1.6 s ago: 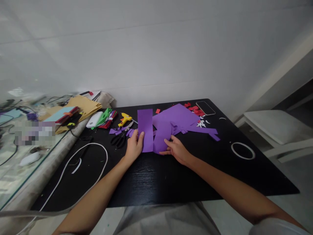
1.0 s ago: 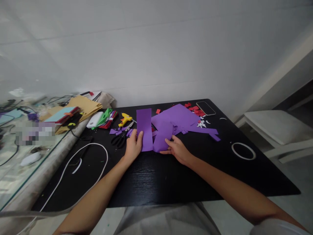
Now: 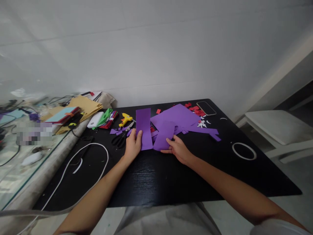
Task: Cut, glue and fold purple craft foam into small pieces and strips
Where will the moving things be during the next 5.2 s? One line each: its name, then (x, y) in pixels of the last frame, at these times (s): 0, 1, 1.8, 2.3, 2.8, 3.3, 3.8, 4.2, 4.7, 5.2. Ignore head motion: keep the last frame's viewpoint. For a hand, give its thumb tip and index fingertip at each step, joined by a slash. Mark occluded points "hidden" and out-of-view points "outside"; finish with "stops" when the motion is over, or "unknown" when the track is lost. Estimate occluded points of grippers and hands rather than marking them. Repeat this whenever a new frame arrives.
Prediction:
purple rectangular foam strip: (144, 129) (142, 128) (143, 129) (154, 138) (157, 155) (153, 161) (151, 157) (150, 157) (150, 159) (148, 161)
left hand: (141, 132)/(141, 135) (139, 131)/(139, 133) (141, 132)/(140, 136) (150, 138)/(146, 143) (154, 141)/(155, 150) (159, 148)/(160, 151) (160, 151)/(157, 152) (161, 153)/(157, 153) (161, 157)/(160, 154) (161, 154)/(160, 155)
right hand: (165, 138)/(165, 135) (166, 137)/(167, 136) (168, 141)/(171, 131) (165, 139)/(166, 137) (161, 143)/(163, 147) (158, 148)/(163, 152) (166, 138)/(165, 145) (164, 141)/(164, 143) (163, 141)/(163, 144) (161, 144)/(162, 143)

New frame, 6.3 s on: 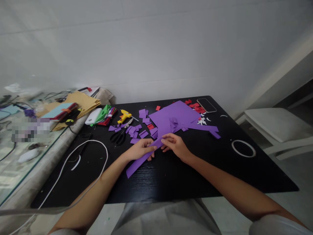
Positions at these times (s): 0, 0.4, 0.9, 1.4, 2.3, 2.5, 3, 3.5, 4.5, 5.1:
purple rectangular foam strip: (145, 156) (145, 157) (144, 157) (141, 161) stops
right hand: (161, 141)/(162, 139) (160, 141)/(162, 144) (160, 142)/(162, 144) (158, 146)/(160, 147) (158, 148)/(159, 145) stops

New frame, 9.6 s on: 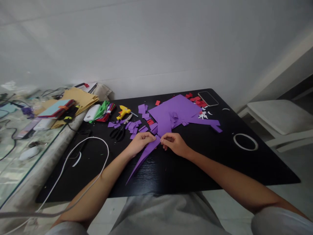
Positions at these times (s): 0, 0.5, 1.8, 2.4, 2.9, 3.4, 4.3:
purple rectangular foam strip: (144, 155) (145, 154) (147, 128) (166, 161) (168, 164) (168, 163) (170, 164)
left hand: (157, 138)/(156, 141) (157, 138)/(155, 141) (140, 125)/(137, 129) (163, 146)/(158, 148) (165, 148)/(160, 150) (164, 146)/(160, 150) (159, 141)/(159, 137)
right hand: (160, 141)/(161, 142) (161, 140)/(161, 142) (165, 130)/(168, 135) (160, 138)/(159, 136) stops

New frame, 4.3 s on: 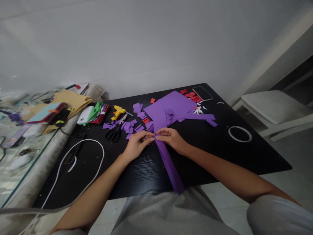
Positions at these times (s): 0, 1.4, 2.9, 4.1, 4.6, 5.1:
purple rectangular foam strip: (167, 162) (167, 161) (164, 156) (154, 143) (157, 140) (154, 140)
left hand: (155, 139)/(155, 136) (153, 138)/(154, 138) (150, 134)/(148, 138) (140, 127)/(139, 132) (152, 135)/(150, 140) (151, 135)/(148, 140)
right hand: (156, 138)/(156, 134) (155, 139)/(156, 135) (153, 138)/(154, 144) (153, 140)/(155, 147) (156, 142)/(154, 149) (152, 143)/(150, 148)

